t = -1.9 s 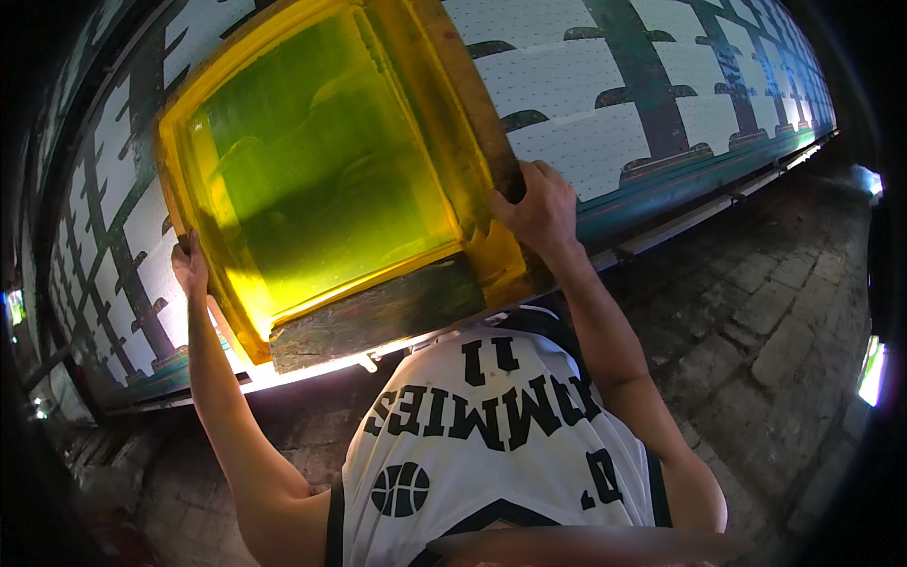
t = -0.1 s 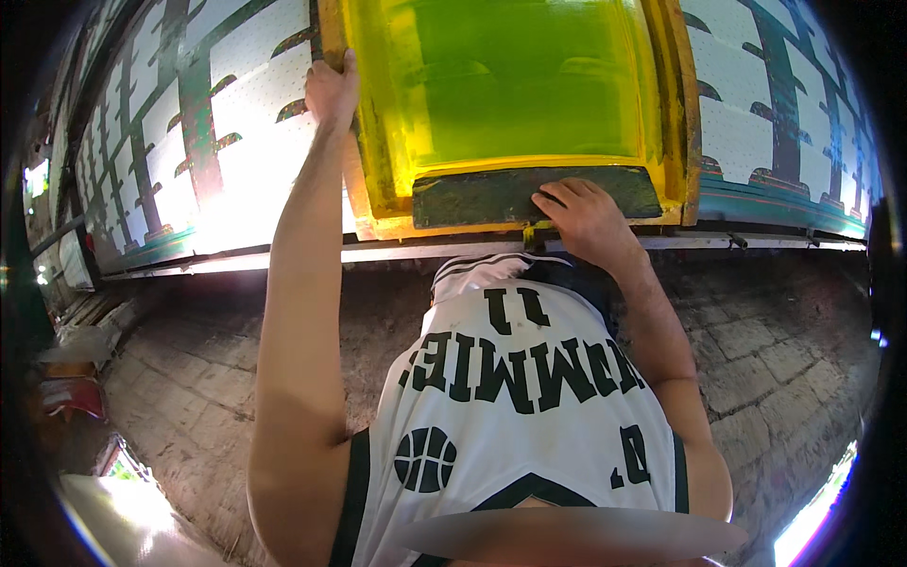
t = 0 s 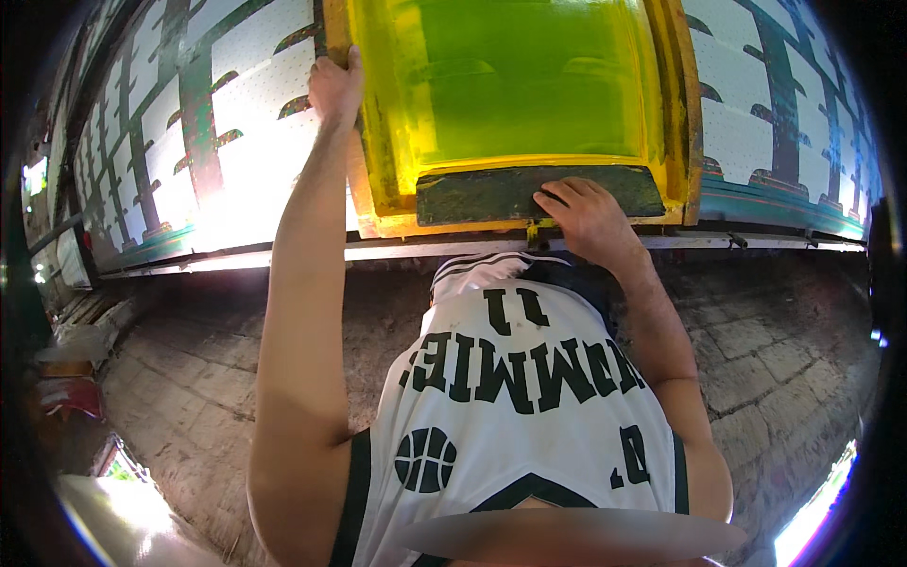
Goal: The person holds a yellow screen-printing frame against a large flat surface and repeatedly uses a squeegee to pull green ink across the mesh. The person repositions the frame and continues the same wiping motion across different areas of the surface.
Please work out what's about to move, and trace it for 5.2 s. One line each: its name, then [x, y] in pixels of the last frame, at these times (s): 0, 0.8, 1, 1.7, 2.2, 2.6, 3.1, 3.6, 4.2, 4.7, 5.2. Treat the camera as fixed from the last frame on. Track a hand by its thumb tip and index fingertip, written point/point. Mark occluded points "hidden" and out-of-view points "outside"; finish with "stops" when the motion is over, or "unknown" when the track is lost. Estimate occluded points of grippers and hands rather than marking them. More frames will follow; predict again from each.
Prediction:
yellow screen-printing frame: [510, 67] [503, 45] [502, 40] [508, 43] [506, 47] [506, 43] [512, 51] [507, 45] [502, 60] [503, 61] [510, 62]
long dark squeegee: [539, 194] [526, 71] outside outside outside outside [549, 138] [545, 117] outside outside [526, 127]
left hand: [360, 51]/[332, 69] [359, 46]/[341, 63] [357, 48]/[339, 65] [353, 54]/[333, 38] [354, 56]/[334, 39] [351, 54]/[331, 37] [353, 47]/[332, 30] [356, 43]/[337, 27] [354, 53]/[334, 37] [353, 51]/[334, 37] [357, 44]/[337, 29]
right hand: [567, 217]/[543, 196] [550, 81]/[541, 61] [527, 4]/outside outside outside outside [566, 152]/[557, 131] [579, 131]/[555, 107] outside outside [551, 131]/[530, 116]

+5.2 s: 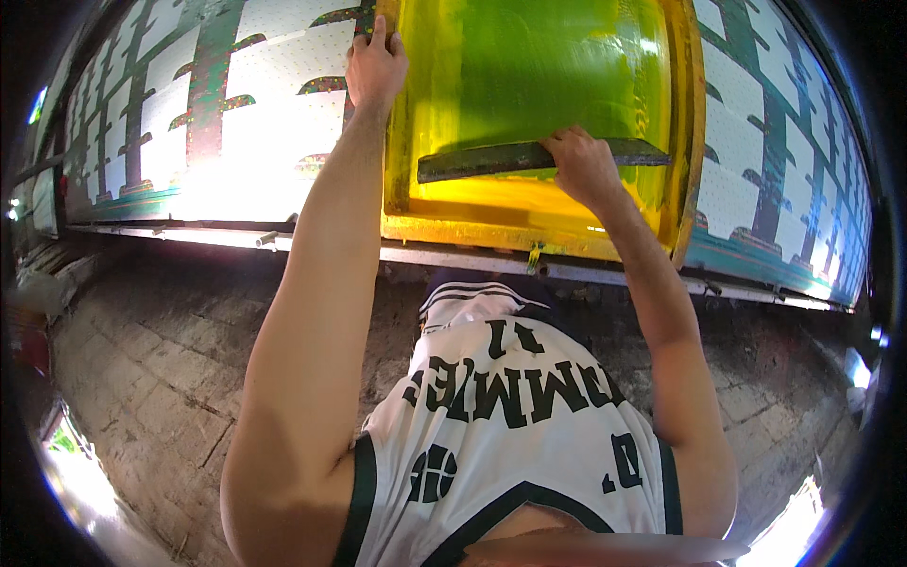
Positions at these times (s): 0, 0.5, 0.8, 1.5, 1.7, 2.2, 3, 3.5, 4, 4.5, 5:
yellow screen-printing frame: [539, 92] [542, 91] [540, 99] [548, 94] [553, 84] [563, 80] [707, 135] [718, 149] [697, 141] [709, 151] [711, 144]
long dark squeegee: [543, 156] [542, 193] [546, 210] [537, 227] [536, 228] [537, 232] [689, 253] [700, 257] [717, 261] [714, 249] [720, 182]
left hand: [399, 39]/[381, 19] [404, 35]/[383, 14] [400, 36]/[379, 14] [389, 39]/[367, 20] [388, 39]/[365, 19] [375, 44]/[354, 25] [588, 60]/[567, 31] [615, 76]/[597, 48] [631, 94]/[612, 62] [634, 88]/[622, 60] [636, 92]/[626, 62]
right hand: [565, 164]/[548, 146] [561, 206]/[552, 188] [561, 222]/[553, 206] [669, 197]/[691, 181] [670, 184]/[690, 177] [680, 191]/[694, 185] [759, 219]/[768, 212] [759, 225]/[769, 218] [743, 262]/[749, 244] [719, 261]/[718, 240] [726, 192]/[725, 177]

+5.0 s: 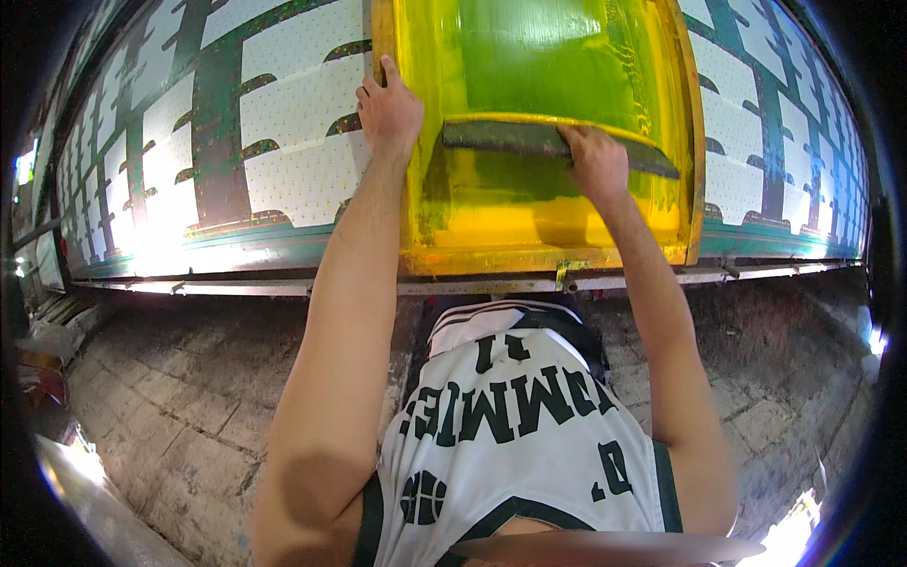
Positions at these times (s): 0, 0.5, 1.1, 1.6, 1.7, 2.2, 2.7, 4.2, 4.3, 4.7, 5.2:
yellow screen-printing frame: [539, 99] [532, 96] [540, 107] [538, 114] [538, 119] [544, 115] [544, 108] [650, 105] [659, 106] [717, 138] [727, 143]
long dark squeegee: [561, 142] outside outside [567, 83] [569, 122] [567, 216] [568, 240] [644, 239] [655, 238] [717, 244] [724, 248]
left hand: [400, 85]/[382, 59] [394, 93]/[376, 66] [390, 92]/[373, 67] [393, 86]/[375, 62] [394, 84]/[376, 61] [400, 76]/[380, 54] [394, 80]/[371, 58] [449, 53]/[433, 24] [468, 52]/[452, 22] [603, 77]/[588, 46] [627, 87]/[613, 56]
right hand: [577, 152]/[565, 134] [545, 2]/outside outside [574, 91]/[576, 82] [575, 131]/[576, 121] [581, 226]/[568, 205] [580, 256]/[568, 231] [739, 184]/[746, 176] [744, 185]/[751, 176] [767, 198]/[776, 187] [770, 202]/[776, 189]

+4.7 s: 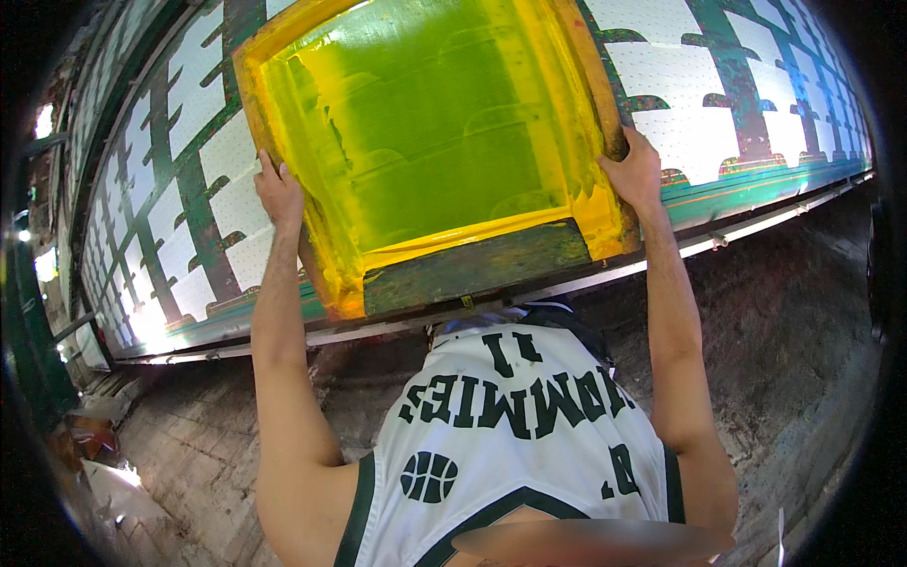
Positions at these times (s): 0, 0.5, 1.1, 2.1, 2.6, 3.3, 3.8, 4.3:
yellow screen-printing frame: [429, 135] [454, 128] [458, 140] [440, 127] [438, 128] [441, 138] [447, 141] [450, 133]
long dark squeegee: [476, 266] [500, 265] [498, 263] [480, 208] [423, 25] outside [469, 148] [491, 234]
left hand: [283, 166]/[260, 153] [296, 164]/[272, 150] [313, 159]/[295, 141] [320, 156]/[305, 137] [320, 162]/[303, 142] [317, 162]/[301, 143] [319, 154]/[303, 135] [319, 151]/[301, 132]
right hand: [601, 156]/[621, 128] [617, 156]/[632, 131] [614, 153]/[631, 123] [494, 223]/[474, 193] [426, 38]/[422, 26] outside [482, 152]/[470, 142] [509, 246]/[485, 224]

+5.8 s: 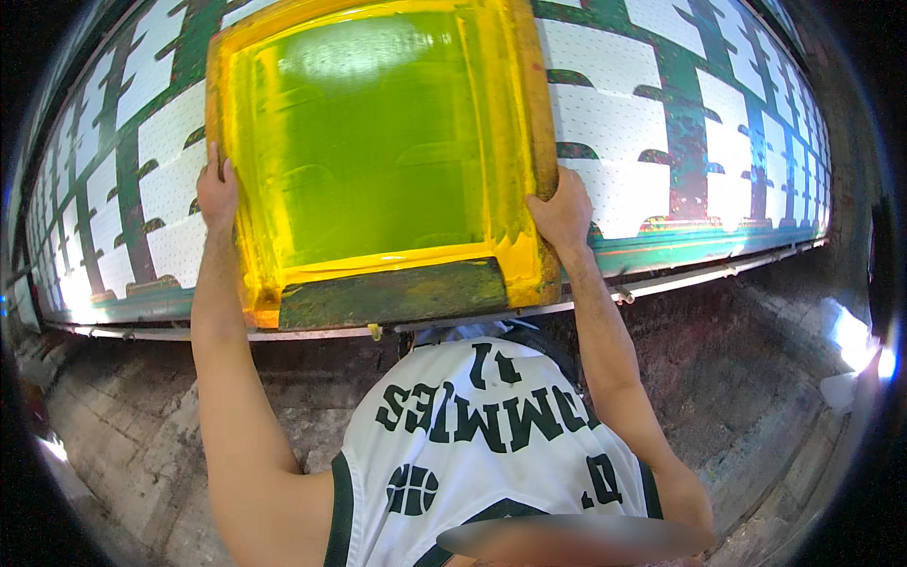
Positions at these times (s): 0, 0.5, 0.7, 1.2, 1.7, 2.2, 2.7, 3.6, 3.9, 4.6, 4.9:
yellow screen-printing frame: [380, 149] [466, 130] [546, 124] [604, 140] [604, 141] [586, 147] [592, 135] [585, 145] [587, 145] [588, 142] [587, 138]
long dark squeegee: [394, 293] [485, 277] [560, 263] [614, 261] [614, 263] [622, 259] [614, 223] [585, 47] [595, 33] [601, 54] [614, 151]
left hand: [229, 162]/[214, 142] [277, 123]/[262, 100] [361, 97]/[346, 70] [441, 105]/[428, 76] [444, 115]/[430, 87] [468, 114]/[454, 88] [476, 116]/[460, 88] [463, 122]/[449, 94] stops
right hand: [533, 195]/[550, 173] [617, 183]/[634, 167] [663, 184]/[678, 168] [688, 193]/[698, 177] [692, 197]/[704, 177] [633, 277]/[621, 255] [627, 235]/[615, 208] [583, 55]/[583, 47] [599, 43]/[595, 31] [603, 61]/[600, 53] [620, 156]/[614, 149]

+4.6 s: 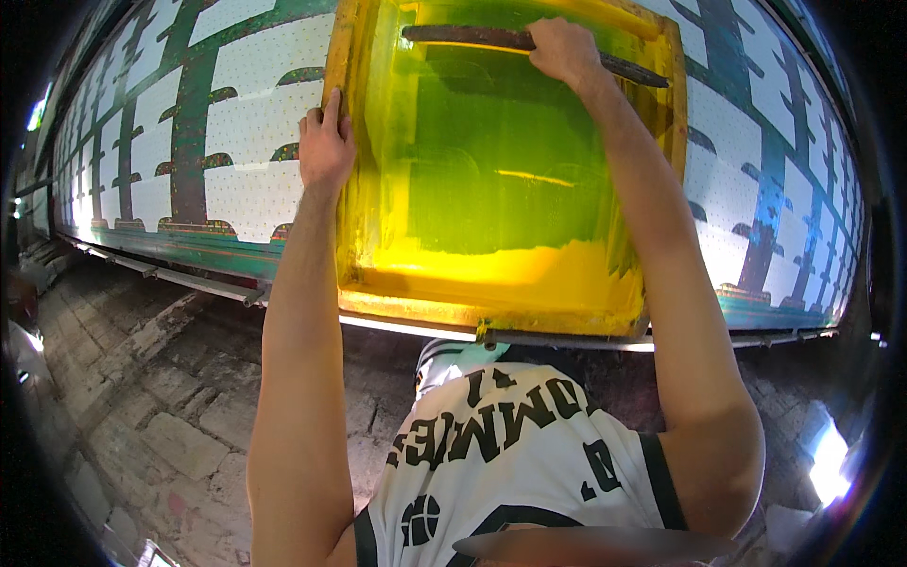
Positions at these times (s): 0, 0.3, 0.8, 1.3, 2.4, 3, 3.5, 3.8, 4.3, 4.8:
yellow screen-printing frame: [503, 149] [502, 144] [500, 150] [503, 152] [532, 148] [687, 198] [706, 207] [704, 207] [678, 202] [692, 202]
long dark squeegee: [537, 44] [527, 163] [510, 268] [505, 304] [496, 305] [663, 314] [681, 313] [678, 311] [700, 319] [698, 307]
left hand: [346, 119]/[335, 89] [350, 114]/[340, 86] [353, 108]/[343, 80] [345, 108]/[336, 79] [323, 109]/[312, 82] [539, 106]/[536, 74] [585, 126]/[580, 94] [585, 130]/[580, 101] [605, 133]/[600, 108] [609, 138]/[604, 110]
right hand: [536, 52]/[538, 43] [532, 170]/[529, 160] [515, 280]/[510, 263] [504, 324]/[497, 290] [652, 264]/[670, 253] [742, 276]/[753, 267] [747, 279]/[759, 265] [748, 277]/[761, 263] [704, 332]/[705, 315] [708, 316]/[705, 297]

